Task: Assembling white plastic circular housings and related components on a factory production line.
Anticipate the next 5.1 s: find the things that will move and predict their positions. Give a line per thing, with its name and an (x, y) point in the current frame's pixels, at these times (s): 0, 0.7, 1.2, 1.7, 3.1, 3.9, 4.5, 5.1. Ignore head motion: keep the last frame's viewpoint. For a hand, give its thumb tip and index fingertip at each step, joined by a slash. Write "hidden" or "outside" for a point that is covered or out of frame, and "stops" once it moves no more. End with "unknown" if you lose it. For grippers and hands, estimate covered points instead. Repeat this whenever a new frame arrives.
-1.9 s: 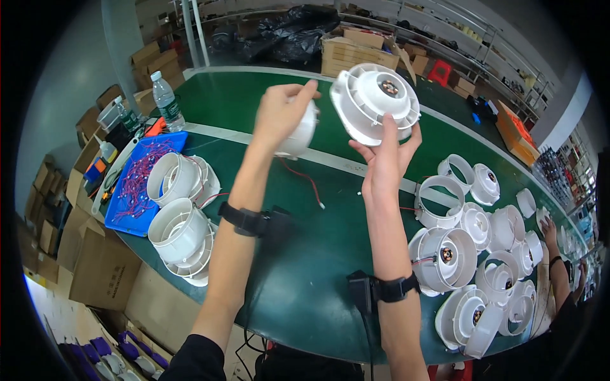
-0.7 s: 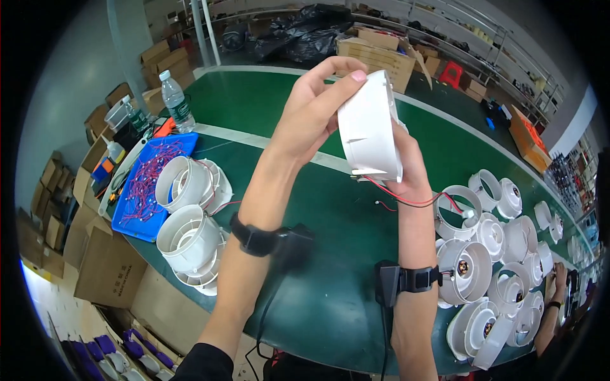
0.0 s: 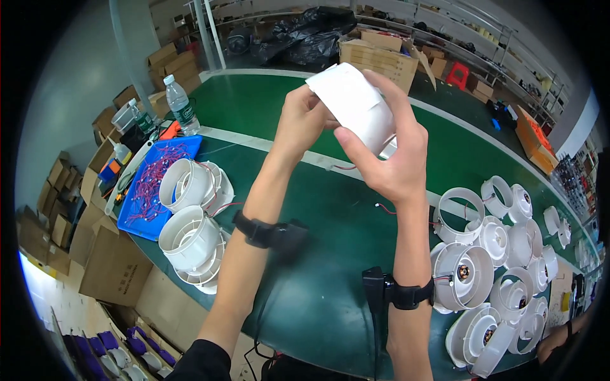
white plastic ring with red wire: (353, 108) (370, 117) (324, 128) (384, 156) (404, 140) stops
white plastic ring with red wire: (189, 238) (189, 238) (189, 238) (189, 238) (193, 246) (315, 240) (379, 202) (404, 176)
white motor base housing: (203, 266) (203, 266) (203, 266) (203, 266) (203, 266) (336, 267) (313, 256) (313, 256)
left hand: (335, 97)/(341, 83) (357, 113)/(357, 110) (304, 125)/(302, 105) (365, 173)/(361, 169) (189, 275)/(177, 225) (300, 271)/(297, 253) (392, 125)/(361, 166) (418, 205)/(419, 114)
right hand: (345, 131)/(367, 75) (382, 111)/(382, 80) (374, 126)/(372, 112) (374, 139)/(368, 123) (429, 130)/(417, 115) (424, 132)/(409, 115) (408, 240)/(389, 214) (419, 237)/(381, 158)

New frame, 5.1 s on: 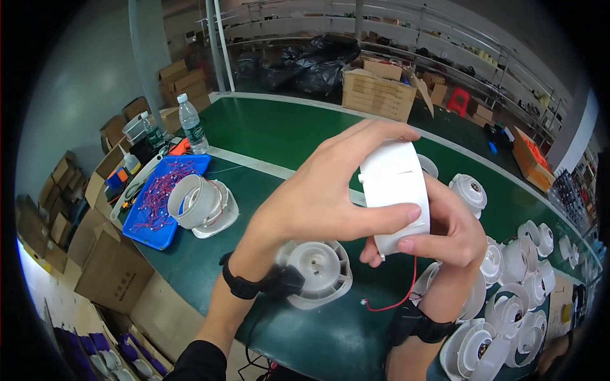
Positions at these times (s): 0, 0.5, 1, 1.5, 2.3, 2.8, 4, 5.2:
white plastic ring with red wire: (396, 195) (409, 166) (424, 153) (414, 154) (411, 157) (402, 157) (386, 147) (392, 130)
left hand: (406, 218)/(409, 141) (384, 135)/(390, 112) (306, 82)/(315, 131) (343, 114)/(360, 121) (356, 133)/(357, 124) (345, 135)/(334, 126) (330, 108)/(330, 123) (385, 139)/(376, 157)
right hand: (407, 246)/(375, 180) (408, 214)/(385, 160) (420, 188)/(407, 140) (411, 190)/(398, 141) (407, 191)/(394, 143) (400, 201)/(385, 156) (388, 204)/(364, 192) (402, 173)/(406, 113)

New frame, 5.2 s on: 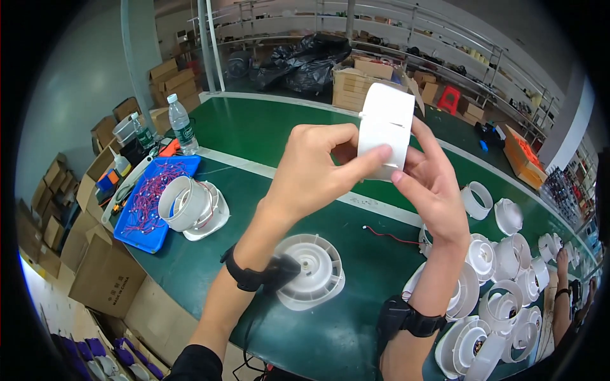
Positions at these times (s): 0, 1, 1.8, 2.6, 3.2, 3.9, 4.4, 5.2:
white plastic ring with red wire: (385, 131) (377, 137) (350, 137) (372, 164) (364, 170) (381, 171) stops
white motor base housing: (308, 271) (308, 271) (308, 271) (308, 271) (308, 271) (301, 246) (464, 180) (447, 205)
left hand: (377, 140)/(369, 158) (376, 153)/(331, 78) (383, 186)/(344, 78) (349, 117)/(345, 97) (317, 106)/(315, 96) (306, 94)/(310, 89) (257, 60)/(262, 62) (329, 120)/(328, 115)
right hand: (395, 174)/(399, 113) (408, 183)/(393, 129) (408, 135)/(387, 147) (396, 174)/(375, 160) (374, 183)/(376, 160) (294, 272)/(300, 209) (446, 185)/(460, 148) (489, 179)/(482, 147)

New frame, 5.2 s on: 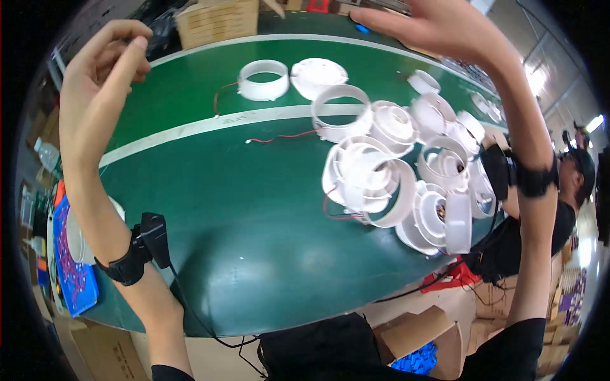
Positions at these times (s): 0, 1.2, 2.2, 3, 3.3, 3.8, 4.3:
white plastic ring with red wire: (379, 190) (393, 172) (228, 46) (255, 69) (259, 66) (263, 42) (270, 37)
white motor base housing: (353, 171) (323, 200) (254, 190) stops
left hand: (143, 44)/(146, 41) (304, 216)/(304, 206) (214, 87)/outside (260, 65)/outside (241, 54)/outside (246, 56)/outside (276, 93)/outside
right hand: (374, 26)/outside (414, 238)/(420, 211) (269, 105)/(248, 76) (264, 153)/(256, 131) (261, 157)/(255, 122) (267, 138)/(244, 101) (316, 1)/(254, 11)

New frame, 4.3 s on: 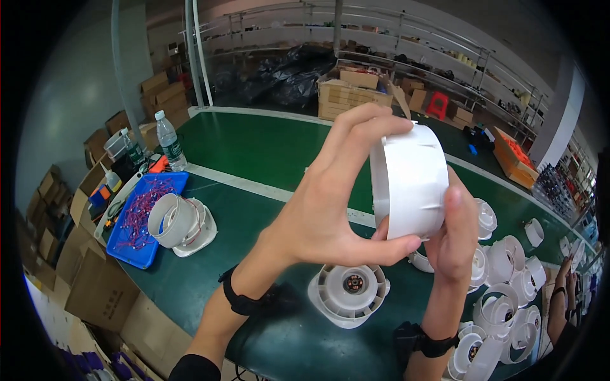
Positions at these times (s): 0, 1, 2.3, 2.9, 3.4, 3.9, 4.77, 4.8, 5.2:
white plastic ring with red wire: (410, 183) (376, 198) (395, 175) (398, 183) (442, 153) (419, 158) (344, 162) (337, 163) (326, 169)
white motor base housing: (350, 291) (350, 291) (350, 291) (350, 291) (350, 291) (350, 291) (350, 291) (350, 291) (337, 289)
left hand: (402, 241)/(407, 123) (351, 134)/(365, 122) (397, 223)/(400, 126) (356, 152)/(379, 149) (379, 172)/(384, 139) (370, 170)/(365, 159) (324, 162)/(329, 161) (317, 163)/(321, 162) (304, 177)/(296, 180)
right hand: (454, 188)/(408, 164) (350, 258)/(362, 244) (432, 171)/(410, 179) (452, 170)/(418, 169) (472, 171)/(477, 168) (468, 162)/(459, 150) (383, 219)/(388, 182) (378, 226)/(382, 187) (326, 311)/(330, 251)

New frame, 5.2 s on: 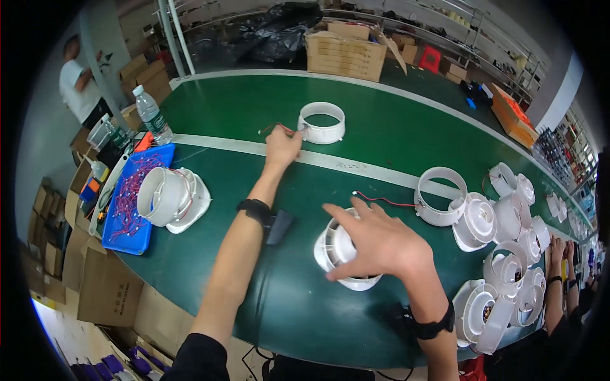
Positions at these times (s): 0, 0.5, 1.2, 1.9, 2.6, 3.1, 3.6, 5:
white plastic ring with red wire: (321, 123) (354, 128) stops
white motor base housing: (347, 250) (378, 154) (428, 145) stops
white plastic ring with red wire: (161, 196) (161, 196) (161, 196) (161, 196) (158, 198) (177, 191) (186, 209) (186, 209)
white motor base housing: (190, 201) (190, 201) (190, 201) (190, 201) (182, 195) (192, 207) (195, 187) (195, 187)
white plastic ring with red wire: (494, 324) (494, 324) (494, 324) (494, 324) (494, 324) (494, 324) (495, 325) (271, 180)
left hand: (299, 132)/(291, 136) (314, 136)/(309, 140) (317, 139)/(317, 138) (308, 156)/(303, 142) (179, 211)/(177, 181) (198, 193)/(204, 159) (403, 338)/(449, 299) (419, 239)/(439, 196)
right hand: (337, 274)/(335, 207) (364, 166)/(389, 105) (405, 101)/(413, 89) (450, 117)/(437, 118) (413, 142)/(401, 123) (401, 312)/(406, 293) (495, 337)/(517, 319) (460, 241)/(471, 227)

